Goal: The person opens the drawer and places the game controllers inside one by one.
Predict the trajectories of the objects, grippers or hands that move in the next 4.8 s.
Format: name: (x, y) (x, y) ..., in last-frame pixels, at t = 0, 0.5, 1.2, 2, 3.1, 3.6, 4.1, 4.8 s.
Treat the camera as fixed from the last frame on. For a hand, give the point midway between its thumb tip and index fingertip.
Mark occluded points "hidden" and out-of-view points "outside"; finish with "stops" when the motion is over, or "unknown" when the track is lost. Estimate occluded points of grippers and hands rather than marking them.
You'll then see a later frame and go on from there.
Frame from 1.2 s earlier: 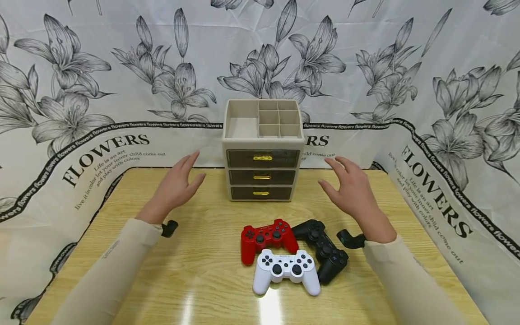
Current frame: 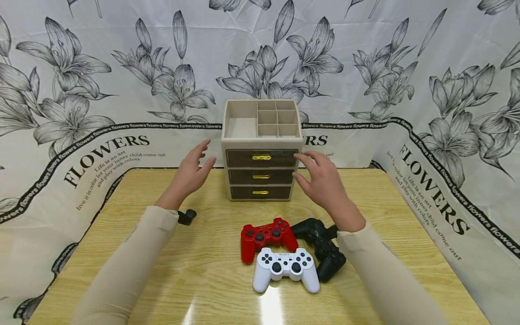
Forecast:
left hand: (222, 148) (225, 140) (232, 134) stops
right hand: (301, 165) (293, 163) (280, 160) (272, 157) (265, 153) (267, 154) (266, 159) (267, 165)

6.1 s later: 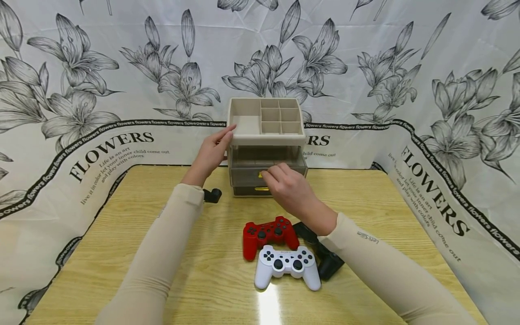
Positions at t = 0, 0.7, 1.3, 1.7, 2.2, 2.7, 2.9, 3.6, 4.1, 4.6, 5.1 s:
translucent gray drawer with gold handle: (267, 174) (267, 179) (267, 184) stops
right hand: (273, 173) (271, 180) (272, 187) (277, 193) (283, 203) (290, 224) (293, 231) (286, 251) (290, 259) stops

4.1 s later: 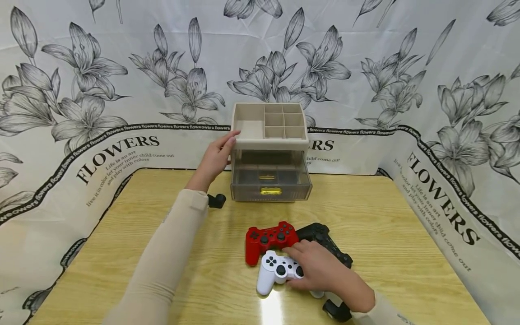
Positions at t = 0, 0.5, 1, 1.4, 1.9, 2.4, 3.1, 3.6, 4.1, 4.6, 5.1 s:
white game controller: (290, 269) (290, 269) (292, 268) (293, 263) (294, 251) (292, 237) (295, 216) (294, 200) (295, 180) (289, 163) (283, 154)
right hand: (293, 265) (293, 267) (294, 266) (296, 260) (296, 248) (293, 235) (296, 213) (295, 198) (296, 177) (290, 161) (283, 154)

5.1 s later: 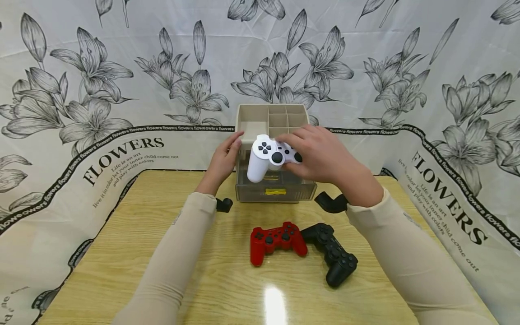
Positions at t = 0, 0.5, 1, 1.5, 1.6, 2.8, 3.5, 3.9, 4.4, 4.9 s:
white game controller: (287, 154) (280, 155) (277, 159) (278, 163) (278, 164) (277, 168) stops
right hand: (287, 154) (281, 154) (280, 159) (280, 162) (280, 162) (279, 170) (278, 173) (278, 171) (283, 173) (287, 180)

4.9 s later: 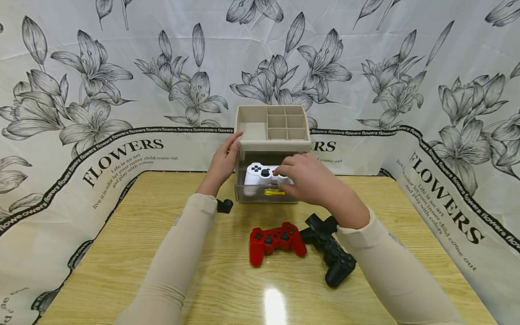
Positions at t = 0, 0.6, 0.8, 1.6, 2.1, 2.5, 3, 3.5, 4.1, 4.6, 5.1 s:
translucent gray drawer with gold handle: (274, 190) (274, 190) (274, 190) (274, 191) (274, 190) (274, 189) (273, 185) (272, 178) (271, 171) (271, 166) (271, 162)
right hand: (285, 181) (283, 191) (282, 191) (278, 192) (278, 192) (278, 190) (277, 185) (276, 178) (275, 170) (277, 165) (278, 162)

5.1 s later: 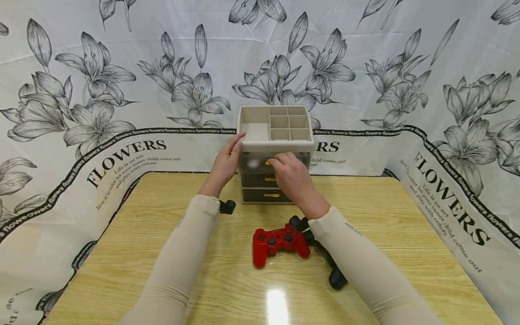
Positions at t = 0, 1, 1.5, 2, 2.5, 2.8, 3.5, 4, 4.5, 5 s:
right hand: (281, 162) (279, 158) (282, 163) (286, 170) (284, 175) (282, 176) (279, 178) (278, 177) (279, 178) (280, 181)

